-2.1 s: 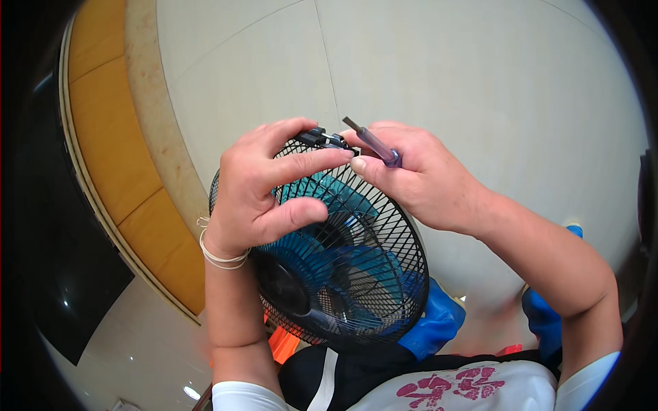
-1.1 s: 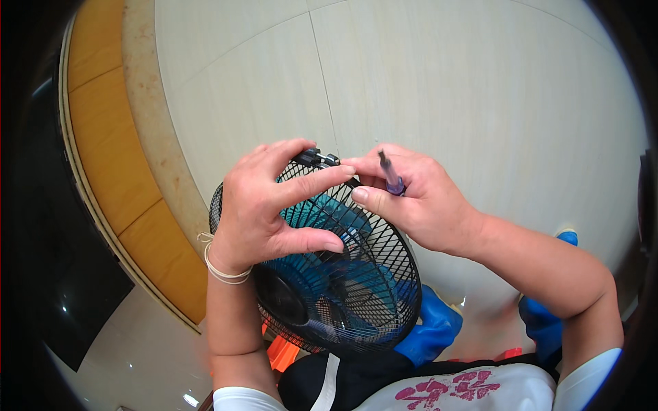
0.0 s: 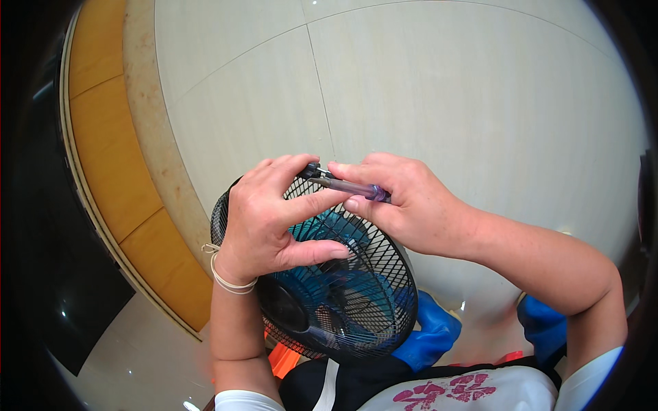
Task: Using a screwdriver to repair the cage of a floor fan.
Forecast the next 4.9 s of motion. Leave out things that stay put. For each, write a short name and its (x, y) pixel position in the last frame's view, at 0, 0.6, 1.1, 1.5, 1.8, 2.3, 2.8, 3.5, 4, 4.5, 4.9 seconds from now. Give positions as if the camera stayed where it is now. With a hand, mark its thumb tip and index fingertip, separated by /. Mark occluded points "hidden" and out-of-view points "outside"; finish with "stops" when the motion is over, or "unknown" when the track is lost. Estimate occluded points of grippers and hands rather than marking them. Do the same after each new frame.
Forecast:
purple-handled screwdriver: (362, 190) (369, 156) (347, 142) (340, 144) (363, 146) (397, 194) (393, 198) (376, 192) (371, 192) (377, 200) (372, 185)
black floor fan with blue blades: (318, 263) (322, 264) (321, 262) (322, 264) (323, 266) (333, 269) (331, 273) (324, 272) (321, 271) stops
left hand: (347, 249)/(340, 190) (347, 248)/(334, 186) (348, 246)/(347, 190) (346, 245)/(343, 192) (346, 250)/(334, 189) (346, 257)/(336, 199) (342, 262)/(332, 199) (343, 263)/(325, 196) unknown
right hand: (352, 203)/(336, 172) (353, 184)/(337, 176) (343, 174)/(342, 173) (343, 175)/(338, 169) (363, 173)/(366, 170) (406, 206)/(417, 208) (401, 211)/(406, 211) (407, 215)/(407, 198) (395, 216)/(401, 208) (382, 207)/(382, 215) (402, 203)/(401, 194)

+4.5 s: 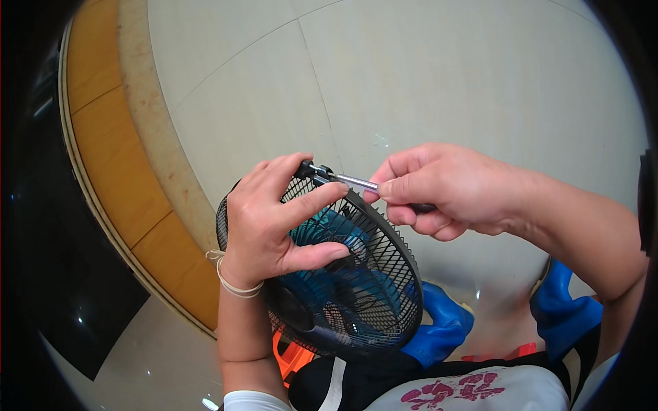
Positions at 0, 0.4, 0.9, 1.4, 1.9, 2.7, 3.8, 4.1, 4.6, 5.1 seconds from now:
purple-handled screwdriver: (381, 190) (377, 174) (380, 191) (370, 174) (385, 187) (365, 185) (373, 194) (366, 179) (372, 189) (365, 176)
black floor fan with blue blades: (323, 263) (322, 263) (320, 264) (334, 265) (341, 268) (340, 271) (324, 277) (318, 272) stops
right hand: (386, 197)/(388, 206) (409, 192)/(407, 182) (387, 193)/(378, 210) (408, 193)/(405, 181) (399, 203)/(417, 195) (410, 205)/(410, 192) (379, 209)/(374, 209) (401, 197)/(399, 187) (376, 192)/(385, 213) (400, 193)/(400, 182)

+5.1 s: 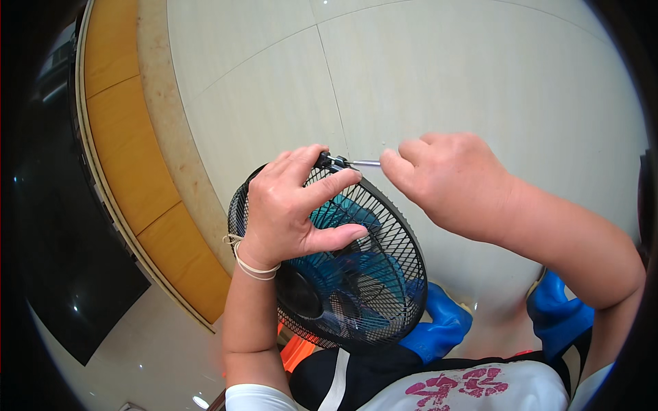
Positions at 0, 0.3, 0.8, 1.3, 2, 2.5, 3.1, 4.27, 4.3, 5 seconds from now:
purple-handled screwdriver: (380, 164) (384, 163) (393, 173) (371, 162) (384, 186) (392, 178) (375, 170) (391, 183) (391, 183) (379, 179)
left hand: (360, 227)/(348, 173) (366, 227)/(353, 177) (356, 229)/(341, 172) (356, 230)/(348, 175) (352, 224)/(323, 153) (358, 217)/(328, 154) (300, 162)/(311, 134) (328, 193)/(324, 161) (329, 194)/(326, 163) (365, 265)/(357, 183)
right hand: (411, 181)/(411, 171) (403, 179)/(408, 174) (390, 176)/(392, 174) (407, 180)/(406, 171) (371, 181)/(381, 201) (380, 180)/(383, 193) (383, 179)/(393, 191) (387, 184)/(386, 199) (386, 182)/(384, 197) (400, 186)/(393, 182)

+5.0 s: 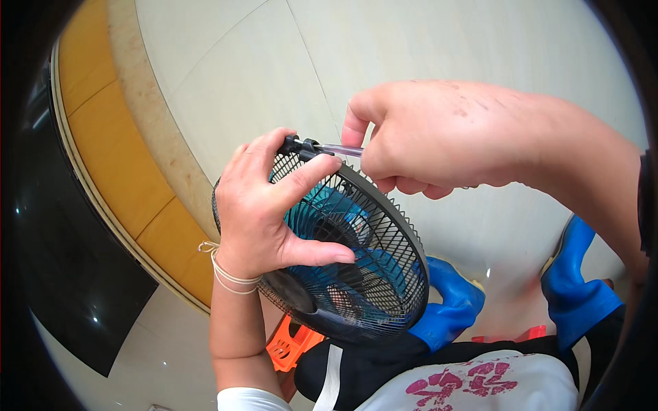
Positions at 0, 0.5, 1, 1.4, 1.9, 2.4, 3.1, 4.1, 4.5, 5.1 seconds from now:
purple-handled screwdriver: (361, 153) (349, 145) (352, 146) (359, 155) (367, 141) (377, 155) (387, 200) (340, 186) (315, 179) (336, 176)
black floor fan with blue blades: (325, 247) (324, 243) (321, 243) (321, 243) (321, 242) (324, 241) (330, 245) (308, 253) stops
left hand: (354, 254)/(334, 161) (354, 255)/(324, 163) (354, 250)/(325, 162) (353, 244)/(325, 159) (353, 248)/(322, 163) (349, 255)/(319, 163) (326, 263)/(298, 167) (293, 281)/(272, 187) stops
right hand: (385, 158)/(379, 155) (405, 156)/(379, 137) (385, 162)/(384, 149) (376, 168)/(383, 174) (411, 154)/(391, 127) (399, 165)/(398, 152) (368, 216)/(370, 200) (365, 198)/(345, 184) stops

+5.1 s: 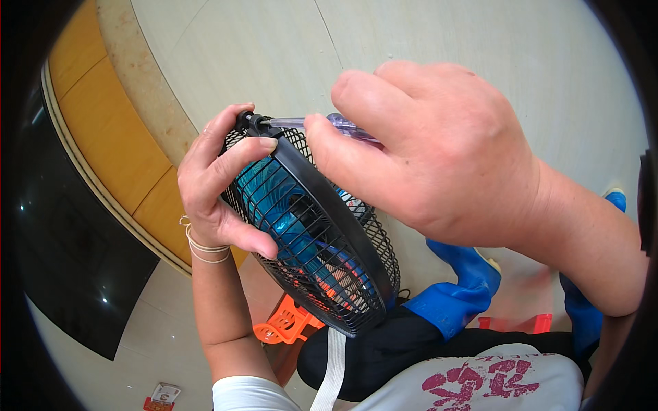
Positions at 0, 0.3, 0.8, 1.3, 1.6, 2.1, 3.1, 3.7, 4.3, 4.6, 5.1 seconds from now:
purple-handled screwdriver: (337, 123) (338, 119) (335, 117) (333, 128) (328, 122) (330, 115) (337, 109) (339, 125) (325, 112) (340, 135) (354, 114)
left hand: (286, 258)/(260, 143) (286, 258)/(262, 141) (287, 257)/(262, 141) (289, 253)/(265, 141) (295, 240)/(268, 136) (302, 240)/(278, 134) (315, 220)/(286, 127) (316, 209)/(286, 123) (318, 203)/(287, 123) (315, 202)/(284, 125) (322, 196)/(293, 118)
right hand: (370, 153)/(344, 129) (376, 152)/(347, 124) (382, 150)/(349, 127) (377, 161)/(345, 135) (353, 141)/(339, 140) (384, 139)/(367, 113) (380, 130)/(362, 100) (339, 133)/(335, 137) (372, 140)/(372, 133) (341, 137)/(332, 143) (374, 124)/(365, 118)

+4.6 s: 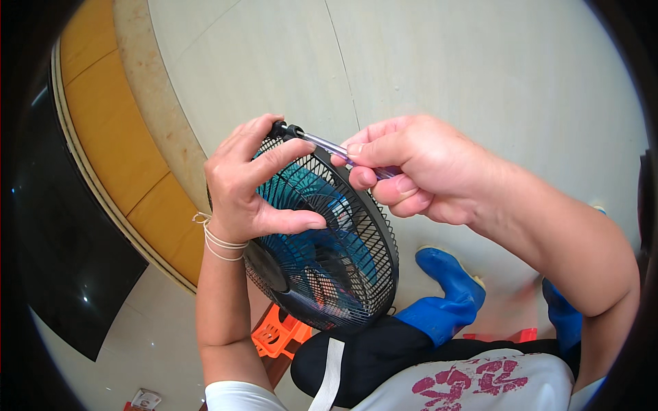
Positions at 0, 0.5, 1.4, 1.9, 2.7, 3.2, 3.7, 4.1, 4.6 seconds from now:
purple-handled screwdriver: (356, 158) (368, 140) (364, 157) (349, 137) (366, 154) (355, 139) (357, 154) (361, 155) (340, 130)
black floor fan with blue blades: (306, 228) (320, 227) (319, 230) (308, 231) (308, 231) (307, 229) (304, 229) stops
left hand: (327, 217)/(303, 144) (335, 212)/(313, 139) (326, 214)/(306, 141) (330, 217)/(306, 144) (331, 221)/(304, 141) (334, 220)/(306, 141) (331, 209)/(308, 143) (334, 212)/(285, 127) (335, 208)/(287, 123)
right hand: (358, 160)/(348, 165) (385, 151)/(377, 144) (360, 150)/(357, 165) (384, 166)/(382, 149) (369, 163)/(359, 160) (392, 165)/(392, 154) (362, 148)/(348, 165) (365, 171)/(365, 171) (385, 153)/(371, 132)

